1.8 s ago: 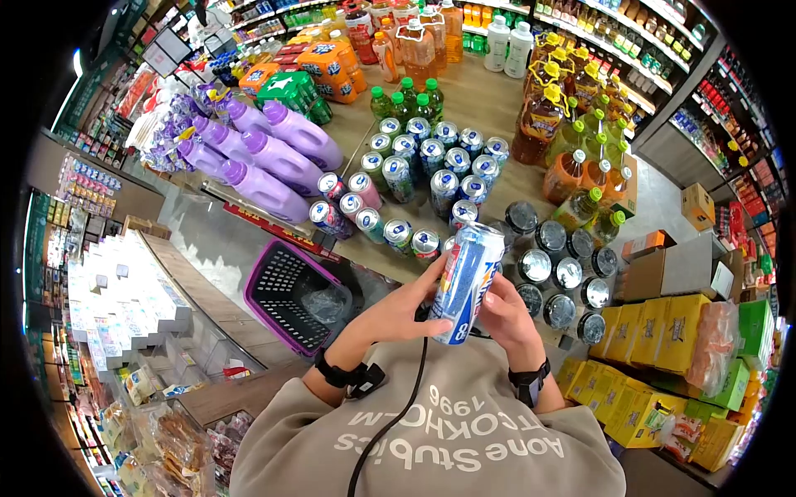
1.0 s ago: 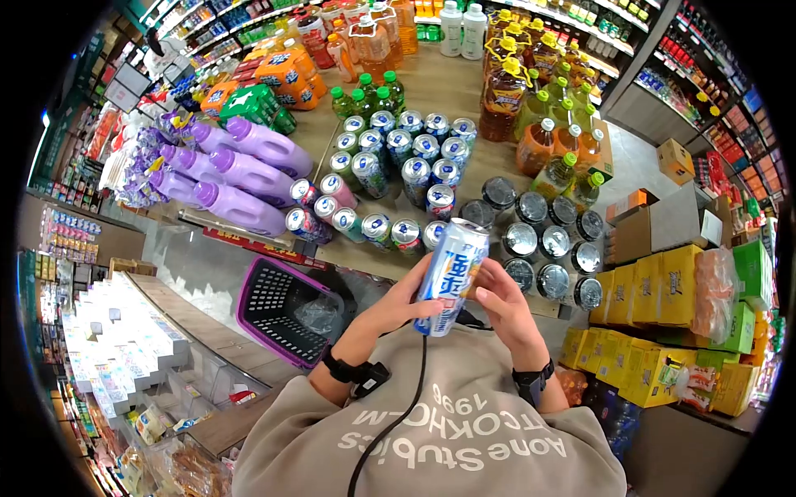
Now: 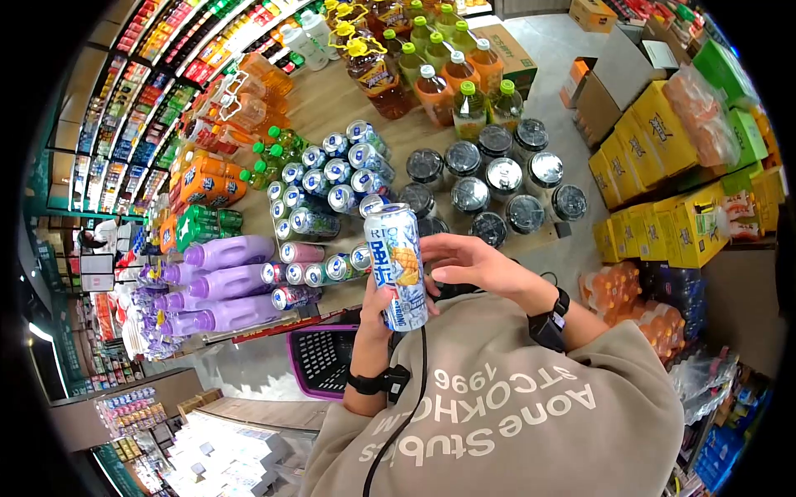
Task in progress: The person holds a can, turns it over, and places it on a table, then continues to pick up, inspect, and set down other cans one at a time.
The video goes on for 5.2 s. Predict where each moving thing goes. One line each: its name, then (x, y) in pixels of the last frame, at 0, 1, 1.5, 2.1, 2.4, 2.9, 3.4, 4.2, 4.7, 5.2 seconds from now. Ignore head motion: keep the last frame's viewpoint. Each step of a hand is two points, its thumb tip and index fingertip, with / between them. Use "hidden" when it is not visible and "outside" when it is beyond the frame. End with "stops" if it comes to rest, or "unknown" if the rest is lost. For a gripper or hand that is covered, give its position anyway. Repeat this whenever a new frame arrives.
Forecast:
light blue pineapple drink can: (397, 268) (400, 254) (397, 267) (411, 268) (447, 257) (445, 265) (363, 312) (276, 344) (274, 328) (282, 314)
left hand: (383, 289)/(413, 252) (374, 267)/(415, 245) (367, 279)/(422, 247) (388, 289)/(420, 249) (444, 306)/(412, 243) (419, 293)/(404, 244) (368, 332)/(338, 285) (267, 358)/(249, 328) (261, 333)/(257, 300) (263, 328)/(262, 288)
right hand: (436, 276)/(414, 248) (419, 250)/(410, 236) (435, 270)/(410, 242) (452, 261)/(422, 244) (472, 235)/(428, 256) (472, 255)/(426, 257) (385, 332)/(359, 292) (315, 361)/(302, 315) (302, 358)/(294, 311) (312, 344)/(294, 291)

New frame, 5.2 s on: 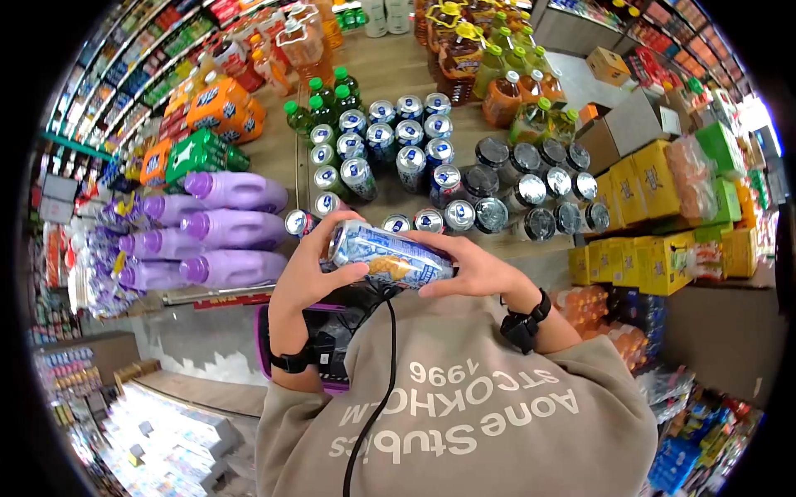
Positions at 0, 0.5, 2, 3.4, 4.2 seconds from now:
light blue pineapple drink can: (392, 257) (360, 172) (364, 156) (355, 177) (355, 177)
left hand: (367, 271)/(359, 222) (372, 183)/(346, 141) (396, 178)/(389, 144) (401, 252)/(398, 224) (405, 246)/(405, 218)
right hand: (424, 298)/(403, 234) (470, 252)/(455, 212) (475, 268)/(465, 246) (471, 238)/(472, 221) (454, 232)/(447, 199)

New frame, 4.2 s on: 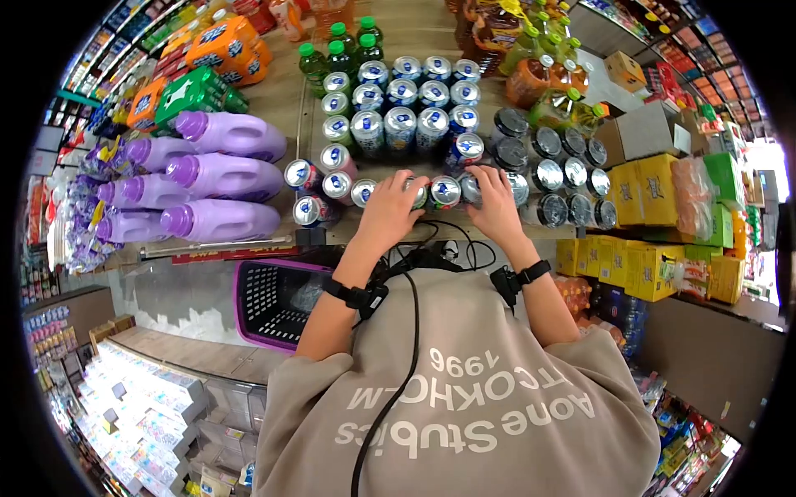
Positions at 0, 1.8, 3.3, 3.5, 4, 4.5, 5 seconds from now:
blue and purple grape drink can with red top: (303, 176) (303, 176) (283, 172) (257, 165) (419, 252) (410, 279) (462, 344)
left hand: (419, 212)/(425, 183) (427, 210)/(434, 181) (284, 170)/(266, 150) (237, 157)/(213, 125) (426, 233)/(441, 186) (387, 258)/(430, 232) (470, 327)/(484, 308)
right hand: (471, 205)/(471, 169) (500, 284)/(494, 282) (521, 258)/(517, 252) (527, 251)/(521, 241) (415, 306)/(414, 237) (413, 313)/(397, 278) (477, 383)/(448, 340)

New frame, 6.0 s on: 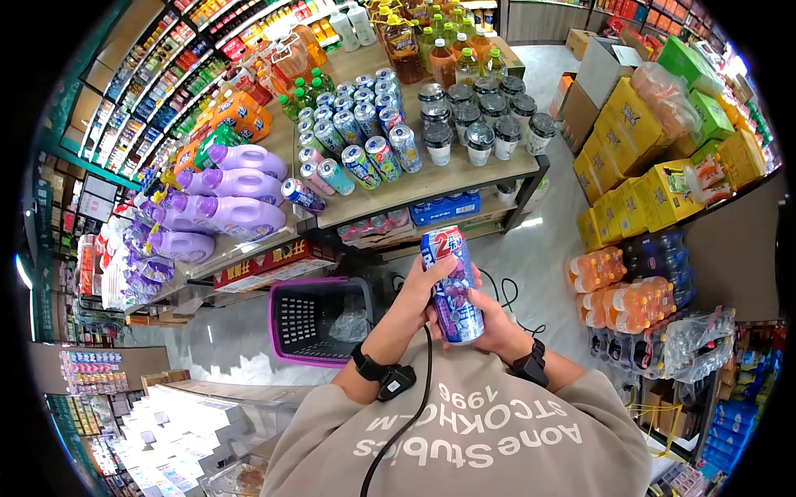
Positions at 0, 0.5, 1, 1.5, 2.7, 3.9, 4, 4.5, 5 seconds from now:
blue and purple grape drink can with red top: (453, 286) (442, 270) (372, 226) (271, 187) (277, 169) (396, 147) (390, 145) (370, 153) (353, 155)
left hand: (453, 256)/(462, 256) (439, 240)/(452, 246) (359, 201)/(381, 200) (245, 178)/(283, 157) (245, 167)/(277, 148) (394, 142)/(406, 129) (388, 141)/(400, 130) (363, 146)/(374, 139) (343, 145)/(352, 139)
right hand: (474, 287)/(433, 300) (462, 270)/(423, 286) (383, 225)/(369, 238) (375, 153)/(378, 158) (379, 103)/(381, 93) (390, 159)/(391, 162) (383, 158)/(388, 162) (367, 167)/(372, 169) (356, 173)/(361, 176)

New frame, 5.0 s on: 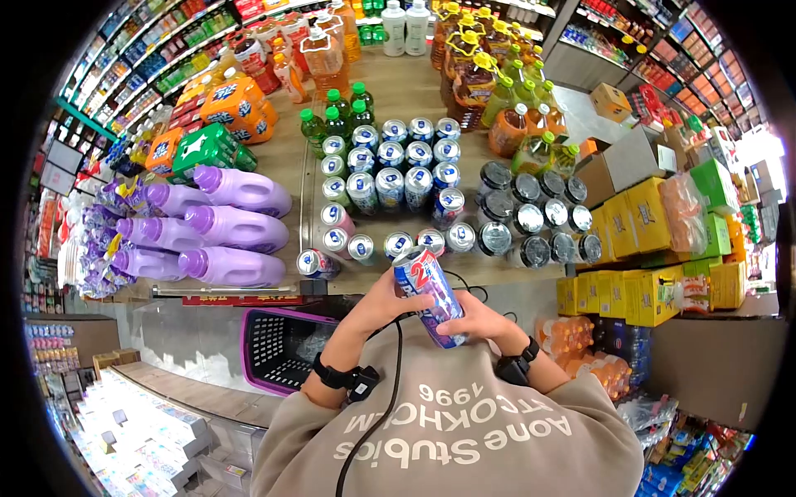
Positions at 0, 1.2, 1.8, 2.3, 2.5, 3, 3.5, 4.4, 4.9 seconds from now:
blue and purple grape drink can with red top: (432, 298) (439, 284) (452, 284) (470, 278) (467, 281) (440, 286) (426, 287) (439, 292) (440, 299)
left hand: (432, 300)/(429, 268) (441, 288)/(440, 254) (458, 287)/(449, 251) (474, 280)/(472, 232) (472, 281)/(468, 235) (440, 281)/(433, 239) (429, 283)/(414, 239) (444, 291)/(428, 248) (447, 297)/(431, 252)
right hand: (436, 330)/(427, 311) (443, 317)/(433, 297) (456, 318)/(443, 298) (475, 326)/(456, 289) (469, 326)/(455, 295) (447, 328)/(431, 299) (438, 327)/(421, 297) (446, 334)/(432, 305) (448, 339)/(434, 309)

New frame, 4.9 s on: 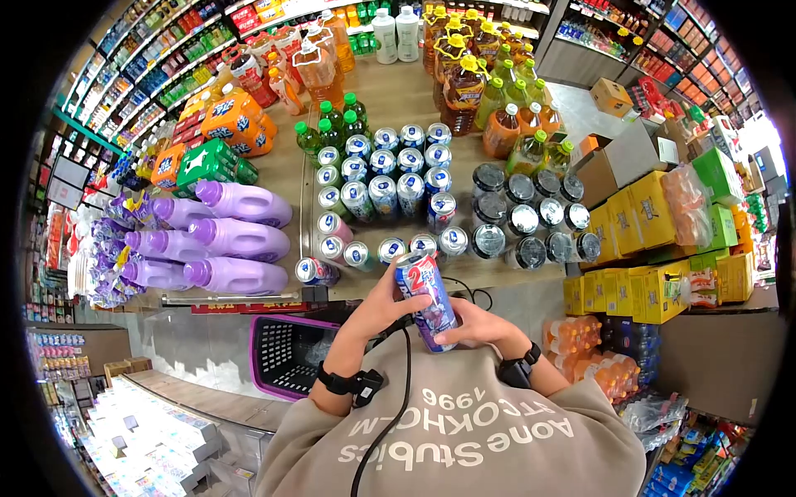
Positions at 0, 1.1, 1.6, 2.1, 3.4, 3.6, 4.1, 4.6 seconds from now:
blue and purple grape drink can with red top: (427, 302) (428, 306) (420, 291) (414, 277) (410, 289) (415, 293) (414, 297) (403, 300)

